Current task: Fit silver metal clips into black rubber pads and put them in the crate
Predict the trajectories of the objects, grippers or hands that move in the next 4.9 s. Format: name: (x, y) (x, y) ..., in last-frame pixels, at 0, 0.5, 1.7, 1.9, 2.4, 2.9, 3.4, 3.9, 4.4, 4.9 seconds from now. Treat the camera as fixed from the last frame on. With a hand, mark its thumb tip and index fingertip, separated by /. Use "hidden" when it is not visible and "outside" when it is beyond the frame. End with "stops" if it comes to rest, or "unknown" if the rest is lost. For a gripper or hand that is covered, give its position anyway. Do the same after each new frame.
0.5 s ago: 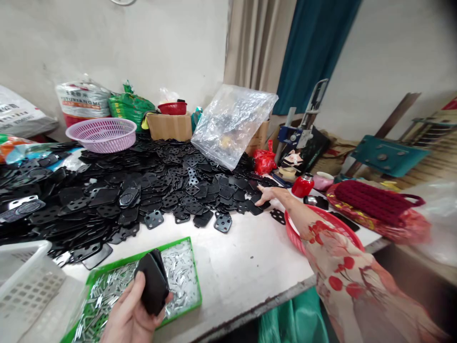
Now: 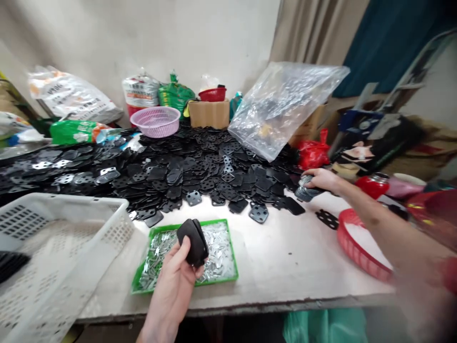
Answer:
stack of black rubber pads: (193, 242) (208, 244) (212, 250) (212, 250) (203, 250) (214, 255) (212, 223) (199, 234) (198, 236) (203, 243)
small bunch of black rubber pads: (307, 188) (236, 223) (220, 228) (219, 226) hidden hidden hidden hidden hidden hidden
left hand: (193, 237)/(192, 235) (206, 236)/(210, 236) (203, 235)/(215, 233) (210, 240)/(213, 236) (190, 233)/(206, 231) (209, 235)/(216, 235) (224, 236)/(216, 225) (197, 231)/(192, 215) (188, 230)/(186, 218) (208, 237)/(203, 222)
right hand: (304, 184)/(300, 176) (232, 218)/(229, 202) (214, 228)/(210, 209) (215, 221)/(210, 208) (199, 283)/(188, 258) (209, 233)/(198, 230) (228, 208)/(222, 201) (209, 234)/(207, 212) (213, 234)/(210, 217) (217, 238)/(212, 216)

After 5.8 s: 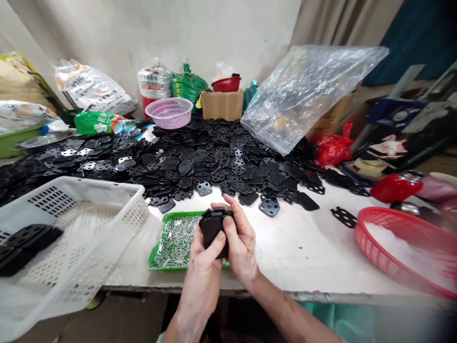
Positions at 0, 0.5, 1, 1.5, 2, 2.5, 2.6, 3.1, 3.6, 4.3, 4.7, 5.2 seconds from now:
stack of black rubber pads: (216, 232) (207, 238) (178, 236) (185, 239) (197, 241) (207, 241) (210, 241) (217, 241) (221, 241) (223, 242) (228, 245) (226, 252)
silver metal clip: hidden hidden hidden (218, 234) (213, 222) (227, 225) (230, 226) hidden hidden (237, 220) (237, 223) hidden
left hand: (222, 229)/(213, 211) (217, 237)/(212, 217) (180, 235)/(181, 228) (188, 239)/(189, 236) (202, 243)/(196, 231) (211, 239)/(207, 226) (214, 241)/(210, 225) (221, 243)/(222, 237) (229, 243)/(229, 238) (227, 241)/(217, 216) (234, 246)/(225, 221) (233, 252)/(227, 225)
right hand: (226, 217)/(223, 198) (210, 231)/(205, 196) (222, 243)/(221, 244) (221, 232)/(217, 240) (217, 222)/(210, 225) (233, 225)/(218, 209) (237, 226)/(222, 208) (245, 229)/(227, 213) (248, 231)/(231, 215) (241, 222)/(242, 224) (245, 224)/(245, 231) (245, 234)/(238, 231)

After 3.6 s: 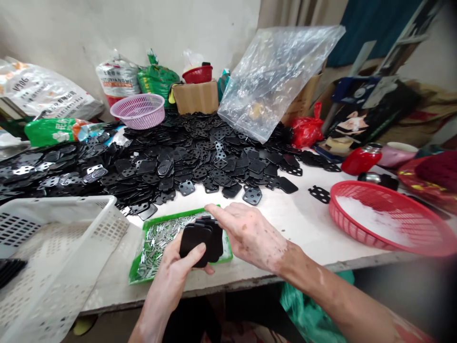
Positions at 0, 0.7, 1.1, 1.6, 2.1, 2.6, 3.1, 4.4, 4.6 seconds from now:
stack of black rubber pads: (201, 241) (204, 241) (209, 244) (207, 251) (212, 262) (216, 262) (180, 242) (175, 248) (175, 248)
black rubber pad: hidden hidden hidden hidden (229, 270) (235, 264) (256, 239) (243, 247) (243, 247)
left hand: (208, 242)/(210, 236) (206, 241)/(197, 215) (214, 244)/(206, 219) (212, 251)/(208, 223) (214, 265)/(214, 228) (220, 261)/(225, 239) (180, 240)/(173, 219) (183, 245)/(183, 247) (186, 245)/(185, 244)
right hand: (227, 225)/(208, 213) (218, 219)/(219, 220) (223, 220)/(223, 226) (223, 230)/(215, 229) (229, 250)/(213, 240) (229, 242)/(219, 235) (256, 222)/(249, 224) (202, 219)/(193, 211) (205, 220)/(194, 209)

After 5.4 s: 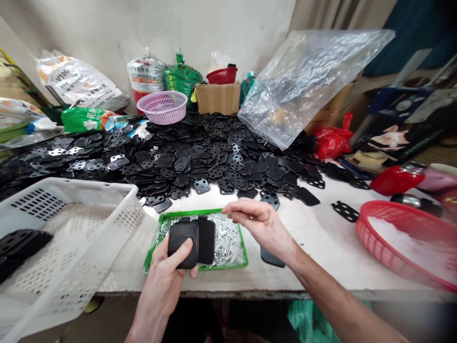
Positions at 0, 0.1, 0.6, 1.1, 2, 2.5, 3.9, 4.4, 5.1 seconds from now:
stack of black rubber pads: (184, 244) (189, 246) (199, 244) (201, 251) (211, 252) (191, 241) (181, 243) stops
black rubber pad: (206, 240) (212, 243) (223, 239) (229, 251) (238, 247) (277, 250) (275, 245) stops
left hand: (196, 240)/(194, 246) (199, 240)/(197, 246) (209, 244)/(207, 239) (211, 246)/(213, 253) (217, 245)/(218, 242) (199, 235)/(198, 228) (191, 239)/(187, 236) (190, 240)/(186, 237) (194, 240)/(190, 238)
right hand: (229, 216)/(220, 214) (226, 218)/(223, 216) (228, 220)/(227, 221) (229, 228)/(222, 223) (245, 236)/(235, 220) (274, 230)/(264, 222) (222, 230)/(221, 232) (228, 228)/(225, 231) (217, 233)/(215, 239)

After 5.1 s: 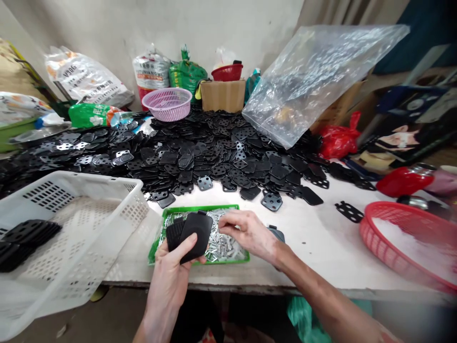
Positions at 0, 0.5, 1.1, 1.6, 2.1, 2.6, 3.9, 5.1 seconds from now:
stack of black rubber pads: (188, 236) (194, 238) (200, 230) (201, 224) (200, 218) (191, 226) (208, 250) (190, 229)
black rubber pad: hidden hidden hidden hidden hidden hidden (219, 252) (281, 249)
silver metal clip: (218, 229) (223, 217) (220, 229) (219, 231) hidden hidden hidden hidden
left hand: (197, 233)/(194, 232) (201, 234)/(198, 228) (202, 231)/(203, 225) (203, 223)/(205, 213) (202, 219)/(199, 208) (202, 223)/(191, 214) (217, 245)/(213, 229) (183, 218)/(195, 215)
right hand: (220, 228)/(218, 234) (225, 221)/(221, 215) (222, 229)/(218, 212) (222, 233)/(218, 229) (231, 222)/(219, 218) (222, 235)/(225, 237) (236, 223)/(226, 206) (274, 229)/(262, 225)

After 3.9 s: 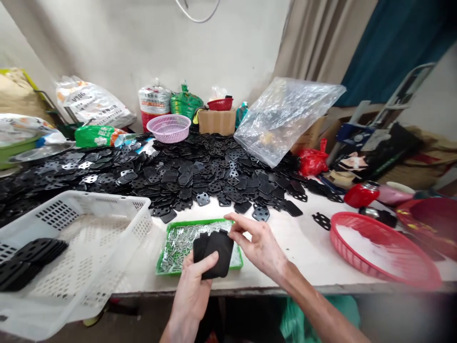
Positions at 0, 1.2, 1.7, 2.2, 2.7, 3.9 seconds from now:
stack of black rubber pads: (211, 254) (194, 239) (180, 237) (182, 244) (205, 241) (211, 242)
black rubber pad: (220, 253) (268, 254) stops
silver metal clip: hidden hidden hidden (206, 232) (214, 231) (221, 237)
left hand: (217, 249)/(213, 238) (189, 229)/(197, 227) (181, 231)/(181, 229) (182, 237)/(184, 234) (210, 234)/(209, 229) (220, 234)/(217, 235)
right hand: (231, 231)/(223, 218) (263, 237)/(253, 234) (216, 235)/(213, 241) (209, 232)/(206, 235) (219, 232)/(216, 232) (222, 238)/(219, 244)

